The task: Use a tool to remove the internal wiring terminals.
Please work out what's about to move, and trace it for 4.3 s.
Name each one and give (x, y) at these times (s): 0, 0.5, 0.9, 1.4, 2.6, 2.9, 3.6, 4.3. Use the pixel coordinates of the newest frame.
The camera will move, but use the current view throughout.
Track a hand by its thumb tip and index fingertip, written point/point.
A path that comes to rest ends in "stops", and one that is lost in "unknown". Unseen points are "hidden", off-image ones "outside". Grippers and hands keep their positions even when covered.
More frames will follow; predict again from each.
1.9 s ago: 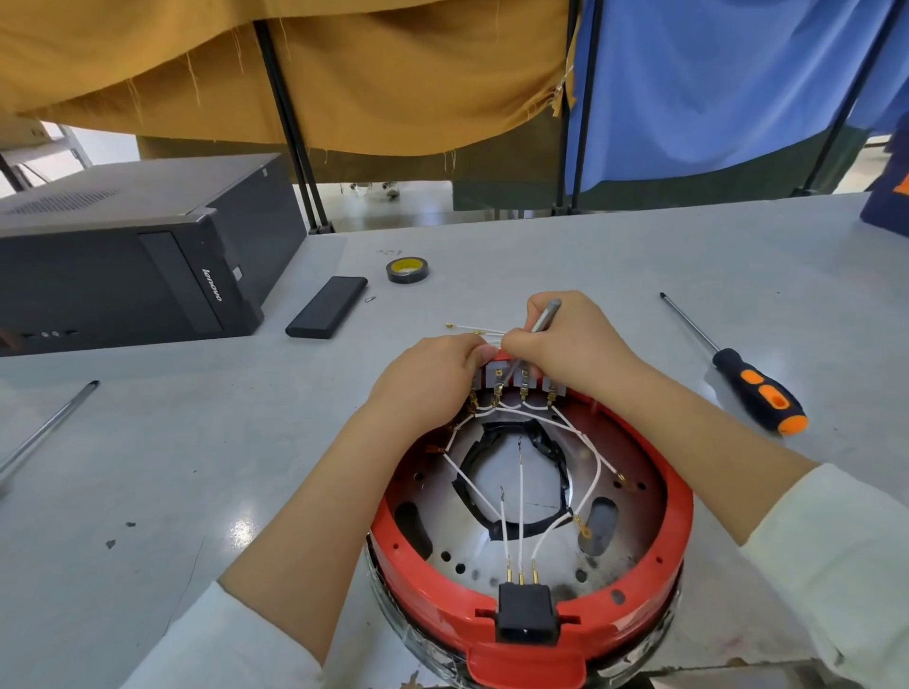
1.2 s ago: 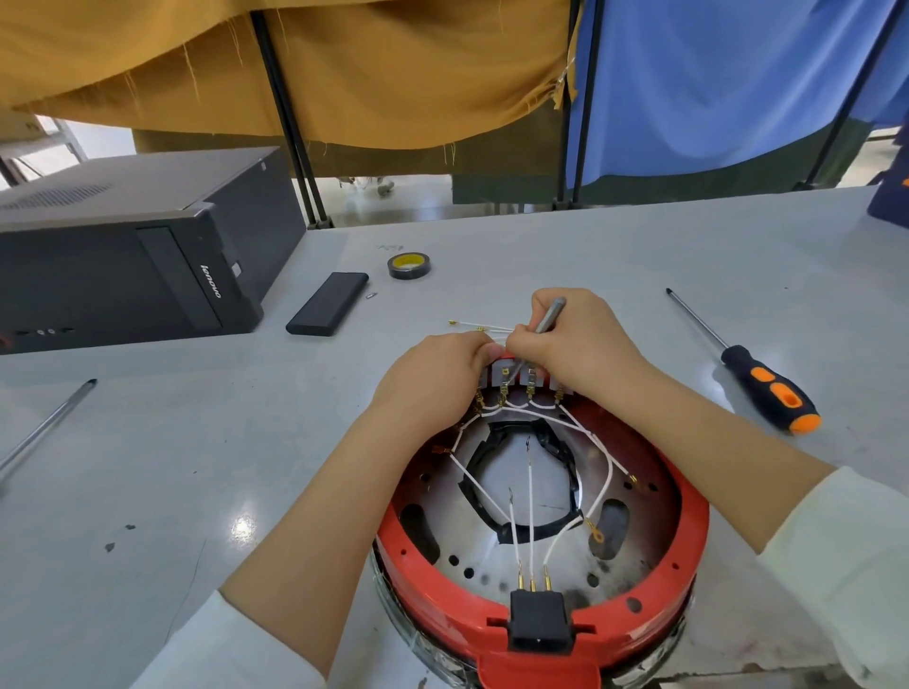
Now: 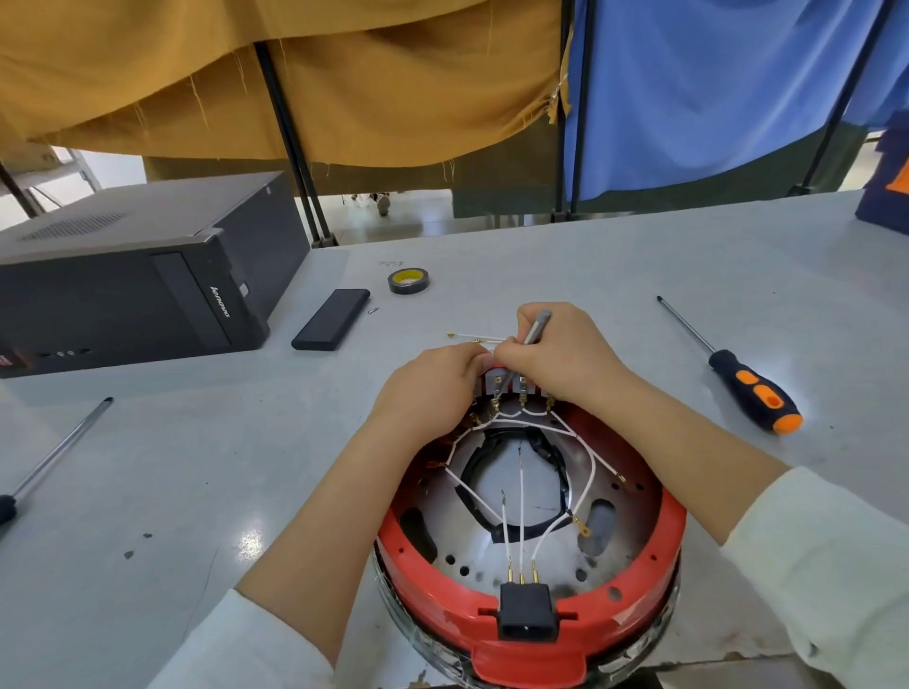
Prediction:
red round cooker base: (528, 523) (526, 511) (530, 511) (533, 510) (533, 513) (535, 512) (514, 508) (515, 509)
slim silver metal tool: (528, 341) (566, 340) (547, 348) (535, 337) (575, 339) (569, 342) (525, 342) (524, 338)
left hand: (484, 346)/(488, 365) (472, 357)/(481, 362) (489, 348)/(507, 349) (488, 350)/(506, 352) (495, 353)/(508, 348) (491, 352)/(505, 348) (473, 351)/(489, 353) (471, 350)/(487, 350)
right hand: (497, 349)/(533, 350) (533, 347)/(559, 354) (514, 350)/(544, 358) (512, 341)/(540, 344) (543, 343)/(573, 352) (546, 344)/(571, 354) (498, 350)/(529, 353) (500, 345)/(530, 349)

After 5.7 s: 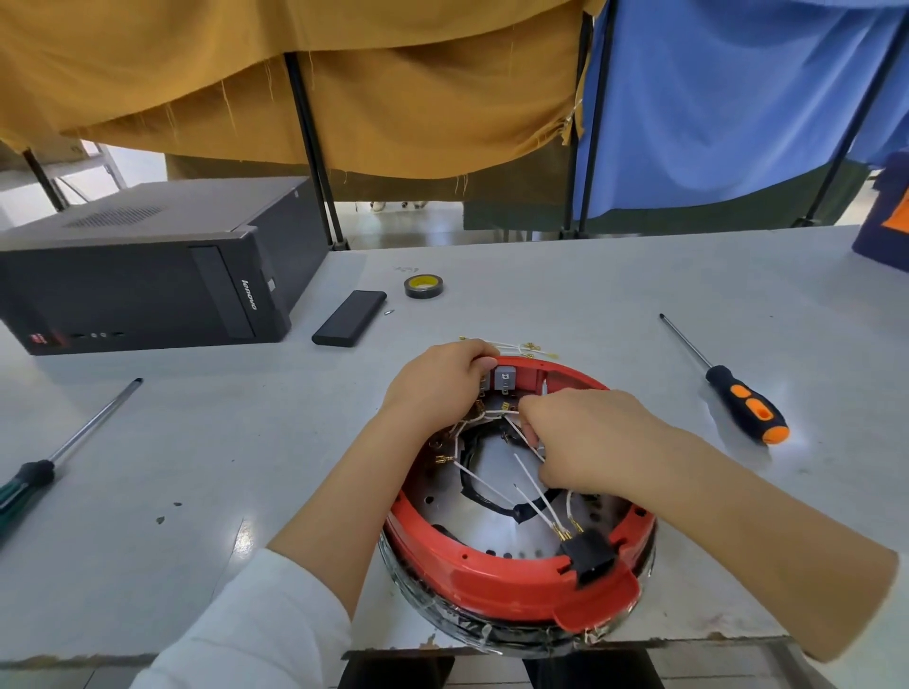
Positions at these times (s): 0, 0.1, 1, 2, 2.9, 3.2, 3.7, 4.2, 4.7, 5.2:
red round cooker base: (518, 500) (519, 499) (513, 491) (518, 494) (518, 494) (518, 494) (524, 478) (524, 473) (497, 462) (512, 499)
slim silver metal tool: hidden hidden (629, 335) (679, 320) (652, 320) (695, 297) (603, 312) (548, 320) (586, 329) (544, 341)
short white wire with looped brass terminals: (507, 419) (508, 419) (528, 397) (541, 383) (524, 378) (537, 315) (492, 322) (494, 331) (485, 332) (485, 332)
left hand: (484, 352)/(498, 352) (484, 352)/(498, 351) (496, 338)/(512, 332) (552, 414)/(540, 400) (497, 406)/(498, 393) (441, 320)/(454, 314) (462, 348)/(459, 372) (478, 353)/(474, 369) (401, 375)/(398, 361) (464, 360)/(451, 332)
right hand: (541, 444)/(529, 430) (539, 442)/(527, 421) (586, 371)/(608, 352) (623, 340)/(660, 333) (598, 341)/(636, 342) (629, 314)/(676, 301) (551, 340)/(557, 313) (542, 333)/(538, 328) (548, 363)/(565, 348) (538, 373)/(535, 360)

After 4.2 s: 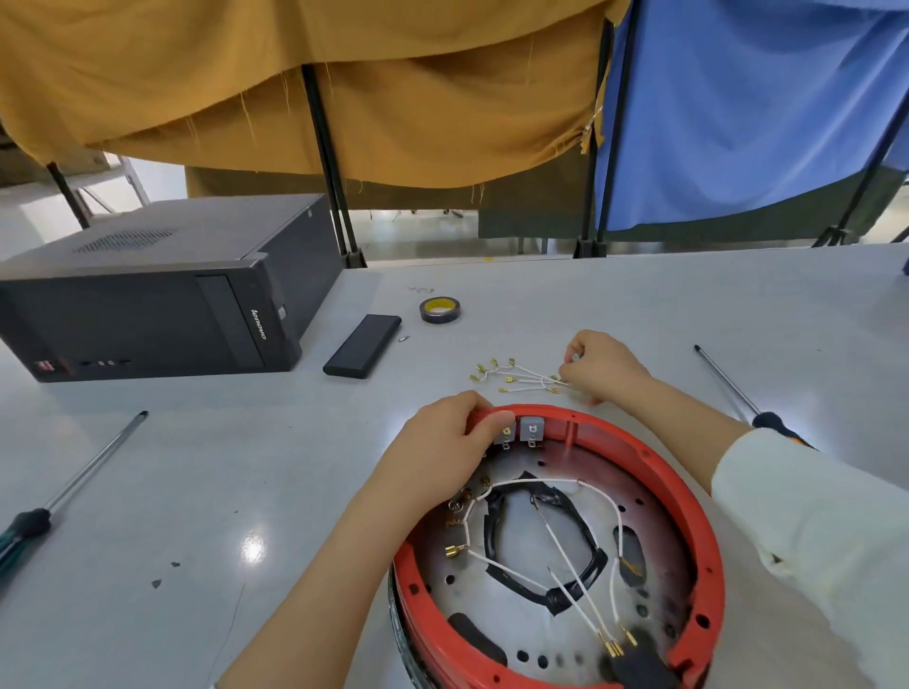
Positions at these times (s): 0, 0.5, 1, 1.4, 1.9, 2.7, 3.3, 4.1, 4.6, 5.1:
red round cooker base: (557, 551) (526, 538) (544, 590) (514, 586) (540, 586) (552, 596) stops
slim silver metal tool: (575, 357) (623, 379) (576, 392) (600, 386) (552, 386) (566, 381) (565, 382) (550, 371) (559, 375) (551, 383)
short white wire with looped brass terminals: (517, 369) (507, 387) stops
left hand: (502, 402)/(496, 416) (416, 423)/(414, 404) (487, 412)/(471, 377) (422, 424)/(453, 401) (475, 418)/(478, 372) (500, 413)/(518, 401) (501, 421)/(521, 401) (511, 430)/(520, 403) stops
right hand: (568, 370)/(564, 365) (580, 415)/(600, 400) (568, 425)/(567, 415) (563, 428)/(574, 407) (520, 420)/(525, 403) (520, 367)/(558, 397) (528, 375)/(554, 394) (521, 365)/(545, 384) (520, 357)/(548, 390) (520, 362)/(549, 396)

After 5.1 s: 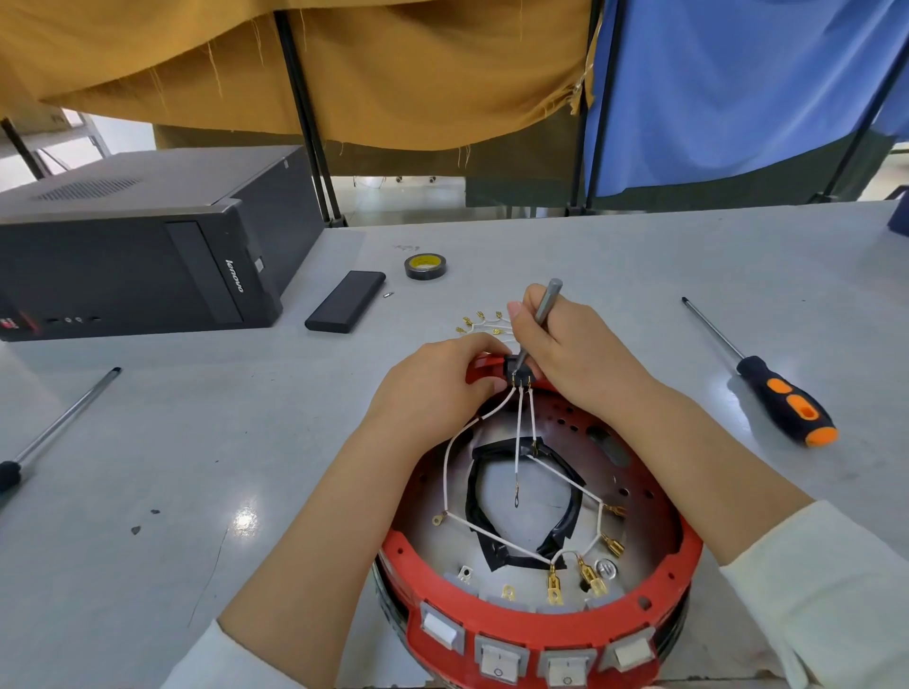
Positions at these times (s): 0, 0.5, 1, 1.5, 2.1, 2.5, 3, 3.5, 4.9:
slim silver metal tool: (538, 321) (524, 310) (546, 302) (545, 326) (531, 310) (534, 318) (533, 318) (527, 312) (572, 325)
right hand: (507, 300)/(536, 334) (500, 294)/(517, 327) (511, 288)/(532, 321) (515, 313)/(542, 345) (513, 306)/(528, 343) (509, 301)/(530, 337) (505, 300)/(525, 335) (502, 298)/(523, 331) (530, 312)/(564, 333)

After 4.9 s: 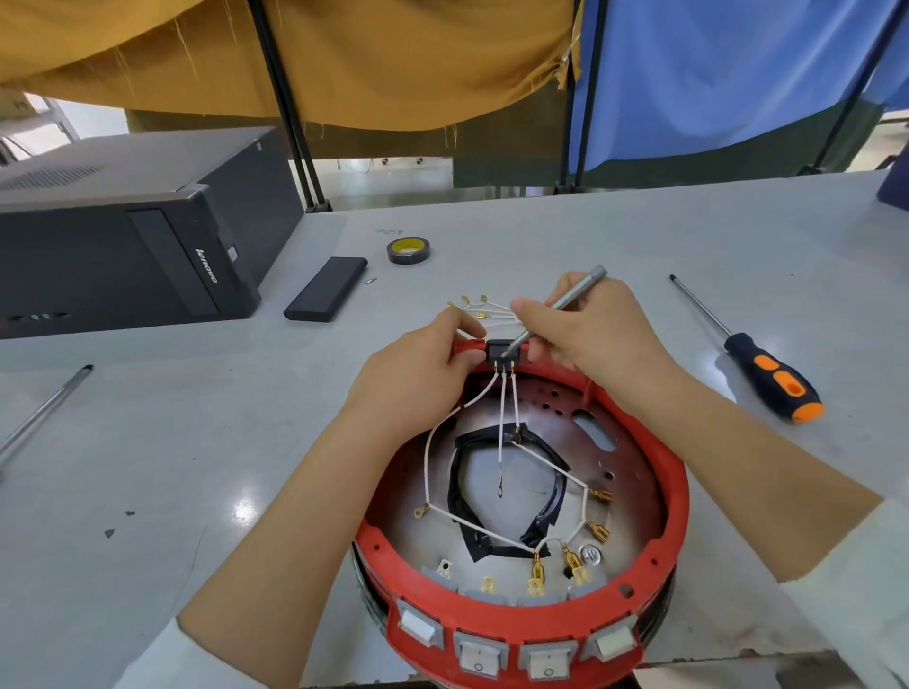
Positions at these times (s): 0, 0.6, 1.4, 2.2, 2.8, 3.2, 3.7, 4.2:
slim silver metal tool: (554, 307) (551, 321) (545, 317) (544, 316) (545, 313) (540, 317) (528, 281) (516, 298)
right hand: (510, 294)/(545, 315) (510, 318)/(541, 329) (516, 316)/(537, 326) (516, 318)/(538, 326) (518, 315)/(539, 323) (512, 322)/(533, 331) (480, 285)/(507, 295) (491, 254)/(520, 308)

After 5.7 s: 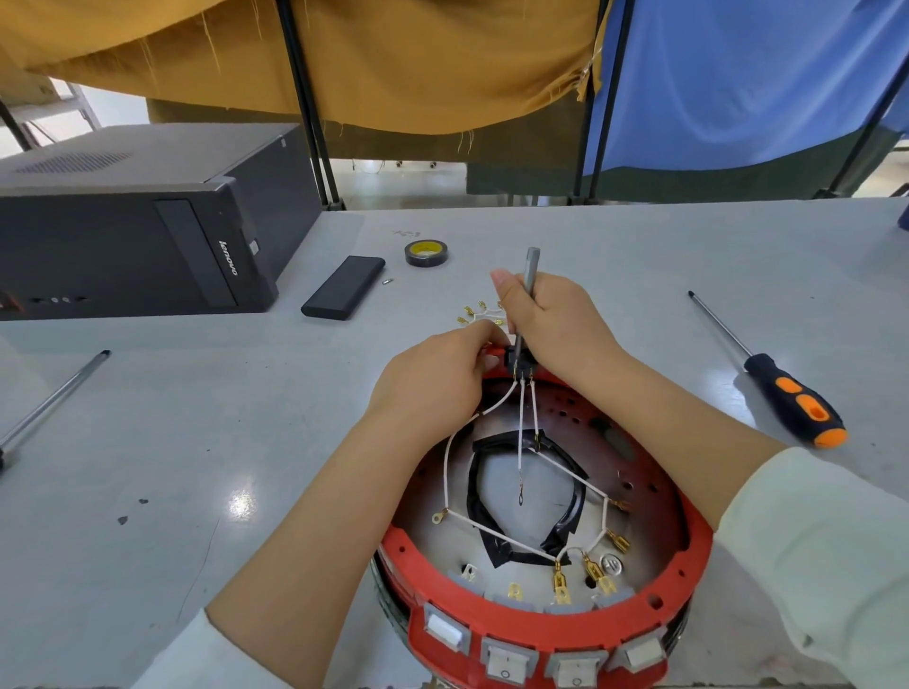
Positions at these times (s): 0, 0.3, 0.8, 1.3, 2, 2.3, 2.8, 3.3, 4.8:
red round cooker base: (541, 517) (541, 517) (541, 514) (538, 515) (538, 517) (539, 521) (539, 522) (537, 520) (554, 549)
slim silver metal tool: (525, 301) (521, 300) (531, 298) (517, 301) (526, 298) (518, 302) (526, 298) (521, 304) (580, 437)
long white wire with brass terminals: (446, 510) (446, 510) (446, 510) (446, 510) (448, 512) (447, 511) (448, 512) (439, 515) (400, 411)
left hand: (483, 346)/(500, 338) (484, 346)/(501, 338) (493, 348)/(490, 338) (499, 370)/(494, 376) (534, 385)/(488, 409) (537, 391)/(494, 414) (535, 387)/(492, 414) (532, 385)/(500, 406) (435, 320)/(444, 342)
right hand: (496, 266)/(513, 324) (495, 263)/(507, 324) (507, 258)/(512, 319) (493, 266)/(505, 323) (505, 259)/(512, 323) (496, 264)/(504, 323) (505, 262)/(510, 323) (503, 263)/(507, 323) (495, 475)/(530, 462)

